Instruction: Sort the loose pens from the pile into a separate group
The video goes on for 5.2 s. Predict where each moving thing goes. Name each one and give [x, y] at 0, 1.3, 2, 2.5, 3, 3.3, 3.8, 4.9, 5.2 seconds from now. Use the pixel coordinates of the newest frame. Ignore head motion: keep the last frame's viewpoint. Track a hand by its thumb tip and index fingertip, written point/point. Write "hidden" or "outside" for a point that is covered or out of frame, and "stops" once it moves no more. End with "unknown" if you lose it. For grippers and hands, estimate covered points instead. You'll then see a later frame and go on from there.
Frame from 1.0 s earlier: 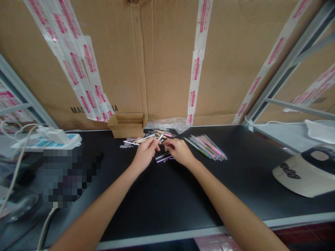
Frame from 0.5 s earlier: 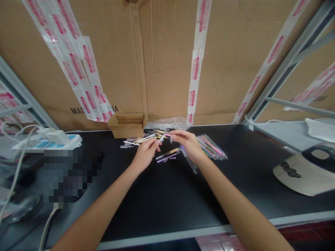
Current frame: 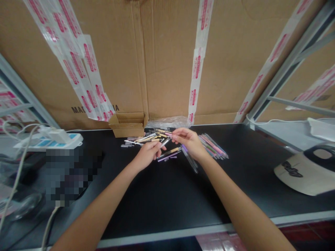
white pen with clear barrel: [163, 144] [166, 151] [167, 154] [168, 148] [165, 142] [166, 143] stops
left hand: [163, 142]/[165, 150] [173, 149]/[169, 150] [174, 147]/[173, 152] [174, 149]/[169, 150] [166, 145]/[167, 145] [167, 146]/[170, 145] [168, 146]/[171, 149] [163, 147]/[168, 142] [166, 148]/[168, 142]
right hand: [173, 137]/[173, 135] [175, 135]/[179, 136] [175, 134]/[181, 136] [173, 135]/[177, 137] [176, 134]/[177, 131] [174, 133]/[175, 131] [173, 134]/[174, 134] [172, 136]/[176, 148] [170, 135]/[177, 150]

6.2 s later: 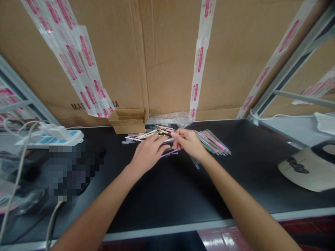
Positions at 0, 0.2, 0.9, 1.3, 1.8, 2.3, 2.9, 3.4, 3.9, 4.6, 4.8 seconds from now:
left hand: [167, 145]/[169, 138] [168, 146]/[169, 141] [168, 144]/[169, 136] [169, 147]/[169, 140] [167, 142]/[167, 142] [167, 144]/[169, 137] [167, 144]/[168, 144] [166, 145]/[169, 136] [165, 143]/[166, 141] [160, 144]/[169, 138] [162, 142]/[165, 138]

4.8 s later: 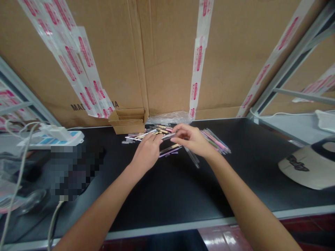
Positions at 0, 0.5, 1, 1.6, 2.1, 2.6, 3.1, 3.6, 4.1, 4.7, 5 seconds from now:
left hand: [161, 141]/[164, 138] [160, 141]/[164, 138] [161, 140]/[163, 135] [161, 139]/[160, 137] [164, 144]/[163, 144] [163, 142]/[162, 141] [162, 139]/[161, 138] [163, 141]/[162, 140] [162, 141]/[162, 142] [163, 143]/[163, 146] [163, 142]/[163, 145]
right hand: [172, 138]/[173, 134] [171, 137]/[176, 143] [169, 141]/[170, 139] [169, 137]/[172, 142] [171, 139]/[176, 146] [170, 137]/[178, 147] [172, 136]/[171, 137] [170, 136]/[178, 144] [172, 139]/[170, 138] stops

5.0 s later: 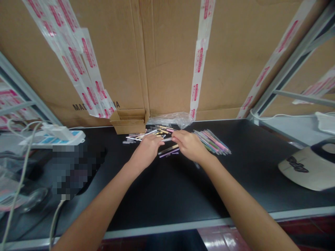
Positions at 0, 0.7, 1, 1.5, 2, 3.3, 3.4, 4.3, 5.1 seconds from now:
white pen with clear barrel: [166, 140] [166, 139] [167, 139] [167, 137] [182, 136] [180, 139] stops
left hand: [164, 143]/[164, 145] [166, 141]/[166, 147] [166, 141]/[166, 145] [168, 140]/[169, 137] [151, 128]/[157, 133] [151, 129]/[156, 136] stops
right hand: [173, 138]/[172, 141] [172, 134]/[175, 141] [173, 134]/[175, 141] [169, 133]/[167, 134] [202, 119]/[188, 135] [197, 120]/[194, 135] [197, 120]/[194, 135] [197, 119]/[193, 135] [194, 119]/[188, 133]

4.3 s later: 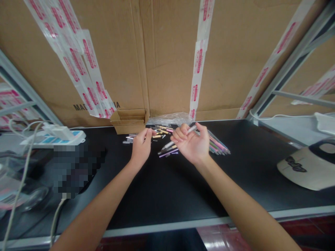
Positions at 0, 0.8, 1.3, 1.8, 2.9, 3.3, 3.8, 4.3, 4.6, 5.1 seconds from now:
white pen with clear barrel: [179, 138] [178, 137] [180, 137] [217, 124] hidden hidden hidden hidden hidden hidden
clear grey pen barrel: [191, 157] [191, 157] [191, 157] [191, 157] [191, 157] [191, 157] [191, 158] [184, 147] [176, 146] [148, 136]
left hand: [151, 129]/[156, 136] [150, 129]/[156, 135] [151, 129]/[156, 136] [152, 130]/[156, 136] [144, 129]/[149, 135] [146, 130]/[151, 136] [150, 131]/[155, 137] [168, 147]/[174, 138] [174, 151]/[181, 138] [158, 133]/[161, 128]
right hand: [196, 120]/[192, 134] [193, 119]/[188, 133] [193, 119]/[188, 136] [211, 126]/[211, 119] [202, 131]/[198, 130] [184, 146]/[187, 147] [185, 152]/[190, 151] [181, 141]/[184, 147] [172, 138]/[172, 142] [163, 143]/[161, 145]

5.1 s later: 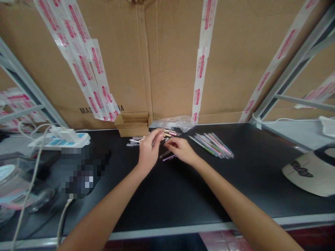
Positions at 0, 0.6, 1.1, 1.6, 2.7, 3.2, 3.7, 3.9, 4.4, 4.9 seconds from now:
clear grey pen barrel: [156, 139] [157, 135] [171, 140] [173, 140] [168, 138] [165, 136] [161, 134] [164, 141] [175, 143] [175, 144]
white pen refill: hidden hidden hidden hidden hidden hidden [146, 126] [170, 117] [189, 118] [185, 122]
left hand: [162, 136]/[164, 132] [160, 133]/[160, 132] [173, 144]/[173, 143] [174, 145]/[174, 144] [173, 142]/[173, 142] unknown
right hand: [166, 146]/[164, 148] [162, 144]/[156, 145] [181, 124]/[181, 121] [176, 128]/[177, 126] [151, 140]/[152, 142] unknown

